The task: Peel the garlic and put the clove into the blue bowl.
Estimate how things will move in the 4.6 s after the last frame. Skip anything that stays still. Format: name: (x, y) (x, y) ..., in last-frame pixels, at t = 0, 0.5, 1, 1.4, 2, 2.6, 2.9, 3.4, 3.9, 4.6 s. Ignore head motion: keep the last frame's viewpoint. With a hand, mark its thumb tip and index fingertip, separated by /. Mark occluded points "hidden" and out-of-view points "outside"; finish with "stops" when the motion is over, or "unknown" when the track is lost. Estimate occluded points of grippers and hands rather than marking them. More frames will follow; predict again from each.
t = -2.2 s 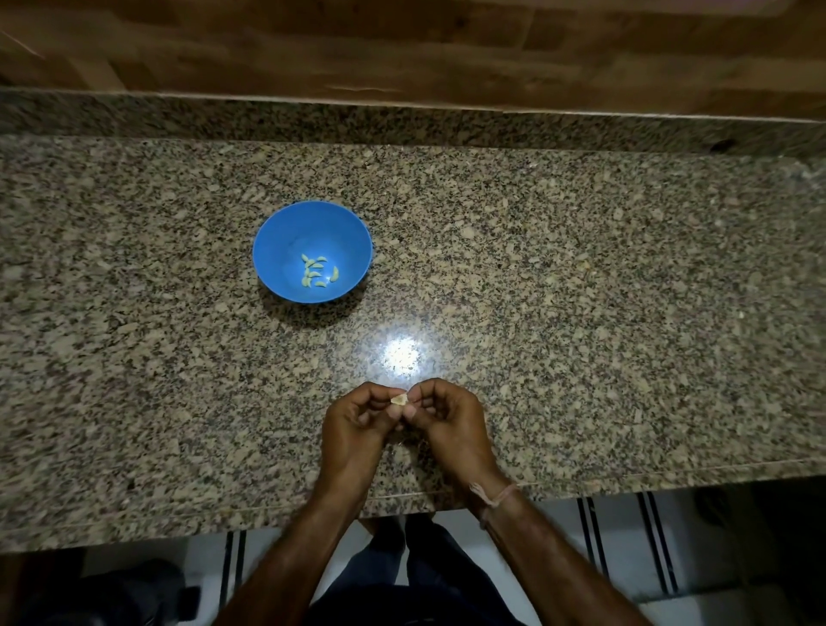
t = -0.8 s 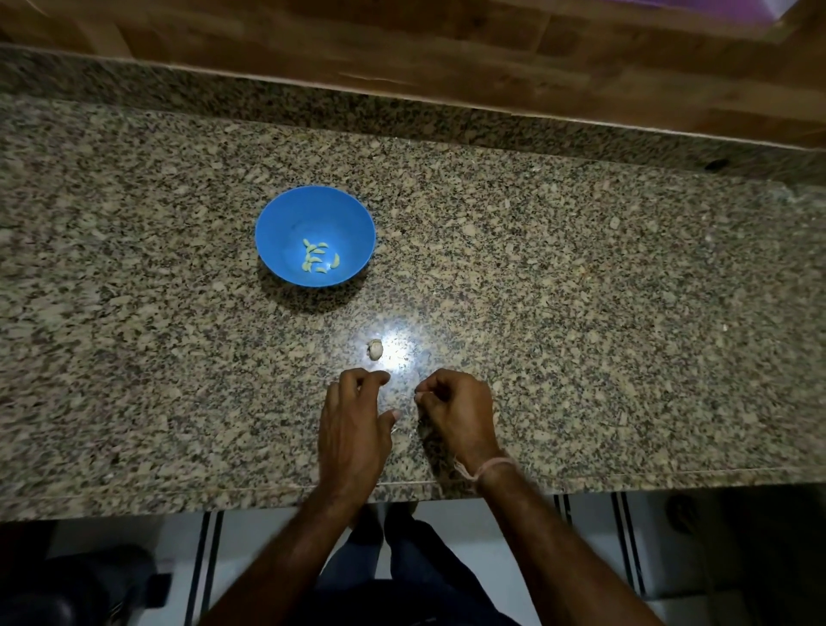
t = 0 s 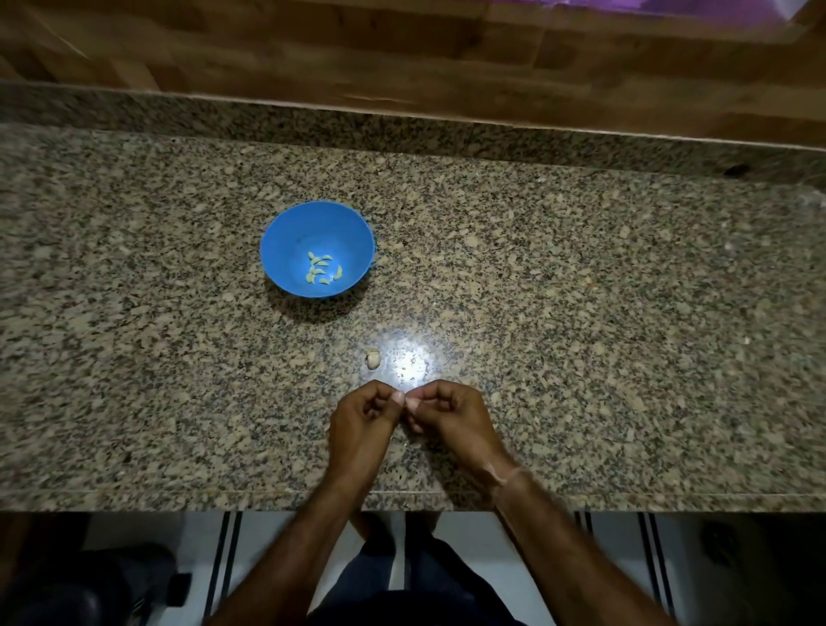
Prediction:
garlic clove: (405, 400) (422, 398) (427, 394) (428, 394) (417, 396) (420, 400) (419, 398) (409, 396) (414, 393) (418, 394)
left hand: (398, 394)/(405, 403) (417, 402)/(416, 417) (416, 385)/(419, 404) (417, 387)/(423, 405) (408, 388)/(414, 398) (408, 400)/(419, 403) (411, 396)/(418, 402) (404, 382)/(414, 402) (409, 385)/(421, 402) (414, 393)/(414, 395)
right hand: (408, 402)/(409, 404) (429, 392)/(437, 405) (429, 399)/(435, 409) (428, 402)/(435, 412) (425, 392)/(423, 409) (427, 400)/(427, 417) (430, 399)/(433, 410) (435, 393)/(436, 406) (422, 392)/(421, 395) (429, 376)/(430, 401)

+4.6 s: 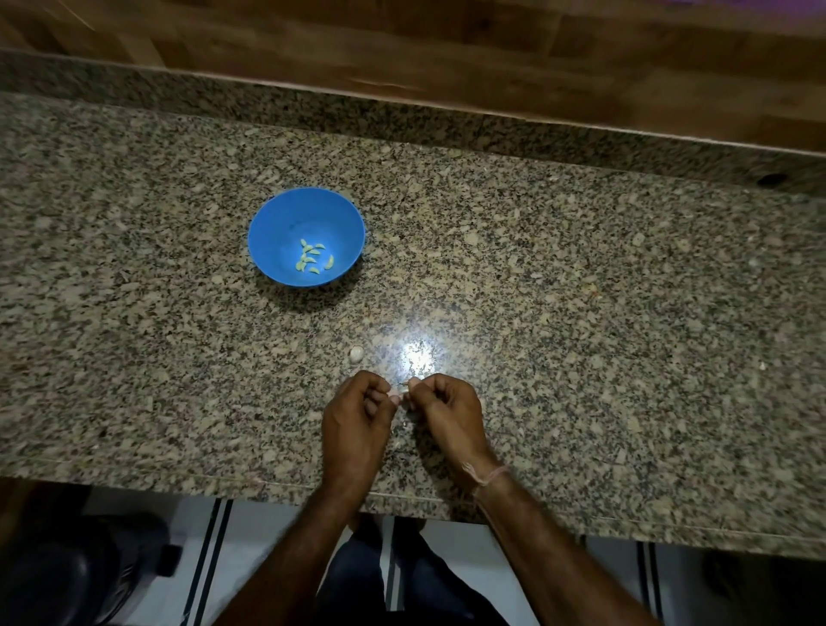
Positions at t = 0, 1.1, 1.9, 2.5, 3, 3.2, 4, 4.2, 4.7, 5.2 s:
garlic clove: (398, 394) (401, 385) (341, 379) (335, 376) (335, 376) (335, 376) (335, 376) (335, 376) (335, 376) hidden
garlic skin: hidden hidden (398, 417) (396, 410) (391, 410) (383, 409) (395, 402) (394, 396) (341, 423) outside
left hand: (392, 393)/(391, 395) (395, 381)/(399, 405) (334, 374)/(338, 369) (401, 413)/(402, 401) (373, 409)/(385, 417) (360, 417)/(379, 423) (390, 400)/(397, 399) (383, 398)/(394, 405) (331, 421)/(344, 430) outside
right hand: (409, 377)/(408, 403) (406, 371)/(410, 401) (428, 385)/(417, 375) (404, 401)/(399, 386) (452, 414)/(438, 409) (451, 401)/(444, 406) (441, 402)/(437, 406) (441, 403)/(437, 407) (379, 401)/(376, 412) outside

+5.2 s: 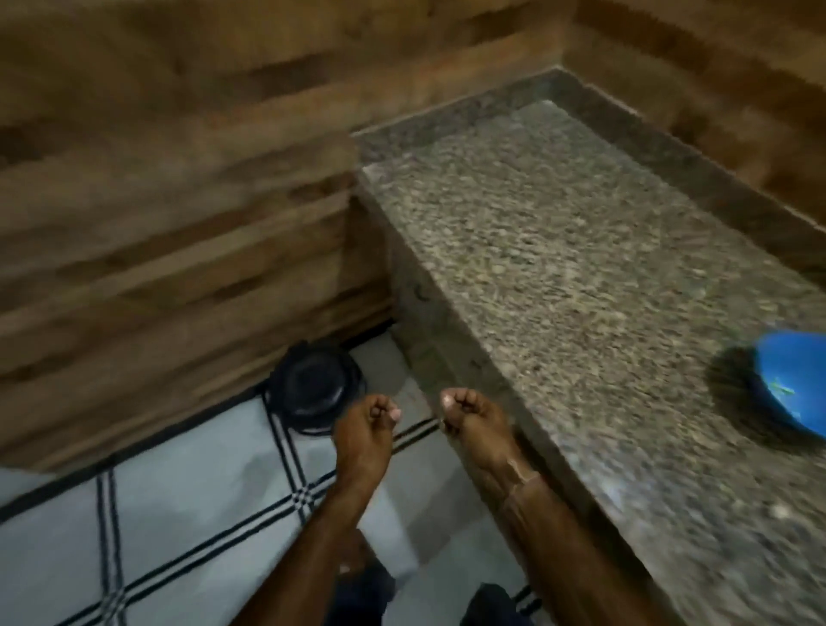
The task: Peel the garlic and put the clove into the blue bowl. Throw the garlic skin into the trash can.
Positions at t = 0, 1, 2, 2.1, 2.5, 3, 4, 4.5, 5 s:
garlic skin: (394, 413) (286, 390) hidden hidden hidden hidden hidden hidden hidden
left hand: (390, 415)/(395, 422) (288, 397)/(288, 395) unknown
right hand: (442, 402)/(437, 405) (307, 381)/(302, 378) unknown

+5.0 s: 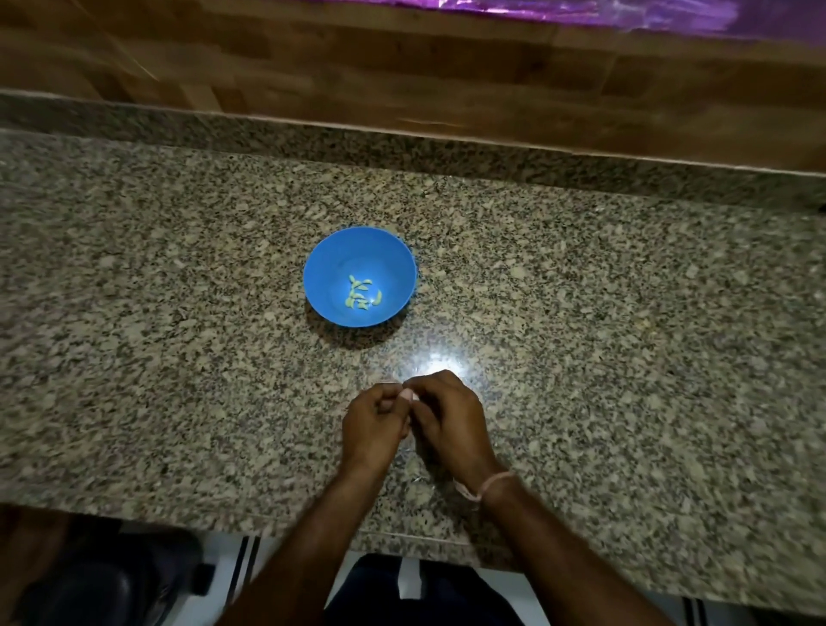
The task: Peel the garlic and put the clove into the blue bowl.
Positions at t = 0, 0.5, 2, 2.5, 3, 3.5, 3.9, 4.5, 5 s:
partial garlic bulb: (408, 394) (434, 400) (428, 418) (432, 411) (437, 408) (439, 406) (439, 410) (439, 422) (436, 431)
left hand: (407, 393)/(408, 393) (426, 403)/(434, 384) (431, 424)/(430, 408) (426, 416)/(427, 407) (435, 413)/(435, 397) (435, 410)/(438, 397) (437, 415)/(437, 411) (434, 418)/(446, 411) (432, 433)/(443, 427)
right hand: (412, 396)/(406, 383) (441, 411)/(441, 398) (436, 427)/(438, 418) (437, 418)/(434, 411) (448, 411)/(442, 406) (449, 410)/(450, 407) (452, 413)/(450, 408) (445, 429)/(449, 423) (440, 443)/(447, 437)

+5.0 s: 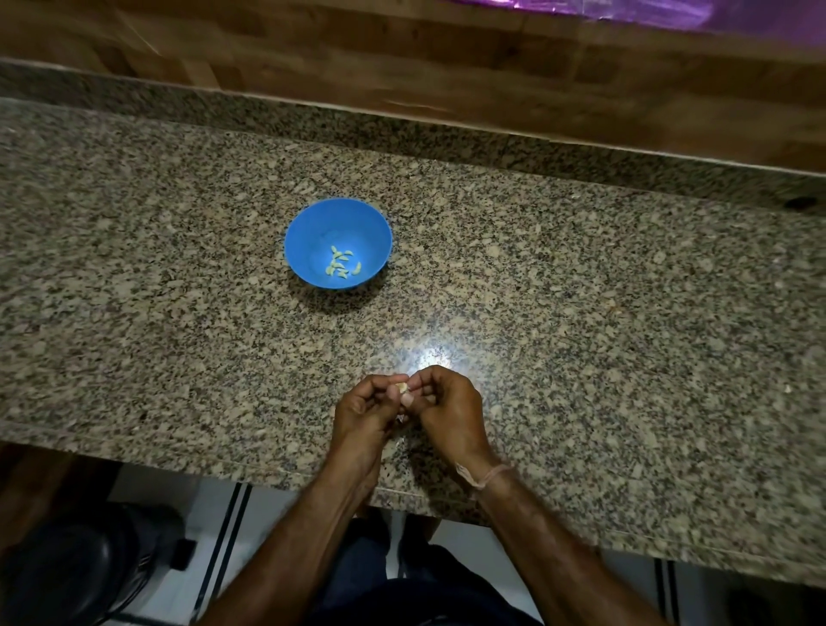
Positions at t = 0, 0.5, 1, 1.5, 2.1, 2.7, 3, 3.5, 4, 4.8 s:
partial garlic bulb: (401, 388) (395, 383) (369, 364) stops
garlic clove: hidden hidden (415, 401) (408, 406) (394, 402) (409, 398) (416, 400) (423, 400) stops
left hand: (397, 388)/(407, 383) (388, 382)/(393, 379) (383, 411)/(375, 387) (381, 415)/(371, 379) (390, 395)/(394, 400) (402, 385)/(402, 407) (407, 401)/(407, 417) (409, 391)/(411, 410) (416, 395)/(418, 417) (414, 396)/(416, 418)
right hand: (403, 398)/(409, 392) (402, 388)/(400, 390) (416, 406)/(414, 401) (412, 410)/(407, 409) (392, 407)/(393, 405) (416, 391)/(418, 405) (424, 394)/(429, 408) (419, 399)/(428, 412) (427, 404)/(433, 417) (420, 400)/(428, 423)

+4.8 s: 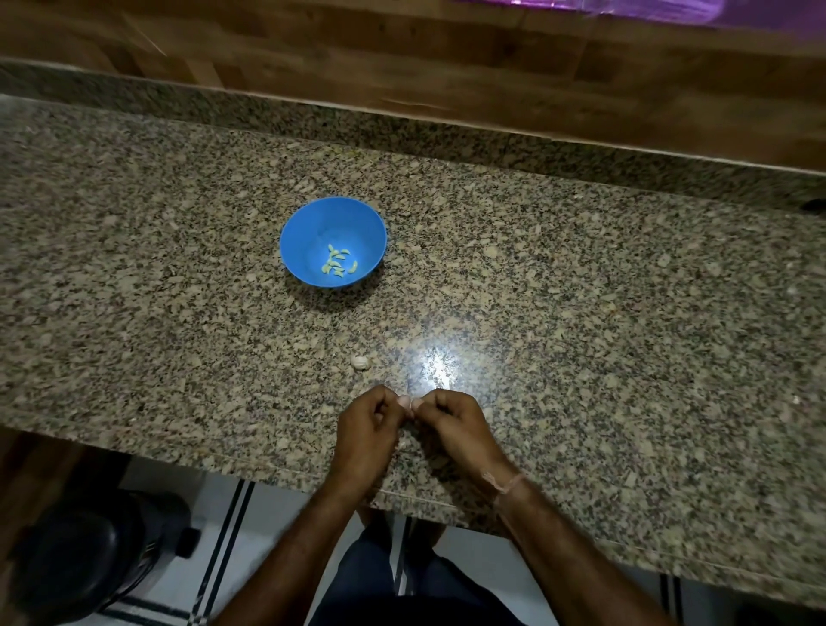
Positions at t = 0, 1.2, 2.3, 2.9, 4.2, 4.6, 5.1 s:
garlic clove: (410, 404) (401, 399) (391, 389) (390, 386) (395, 385) (393, 391) (406, 390)
left hand: (402, 396)/(403, 418) (392, 393)/(388, 416) (385, 381)/(390, 393) (386, 377)/(394, 391) (387, 377)/(393, 397) (383, 380)/(396, 374) (401, 389)/(406, 398)
right hand: (409, 400)/(416, 424) (407, 399)/(405, 412) (399, 388)/(394, 403) (400, 391)/(396, 384) (399, 393)/(390, 397) (405, 388)/(398, 399) (412, 388)/(407, 390)

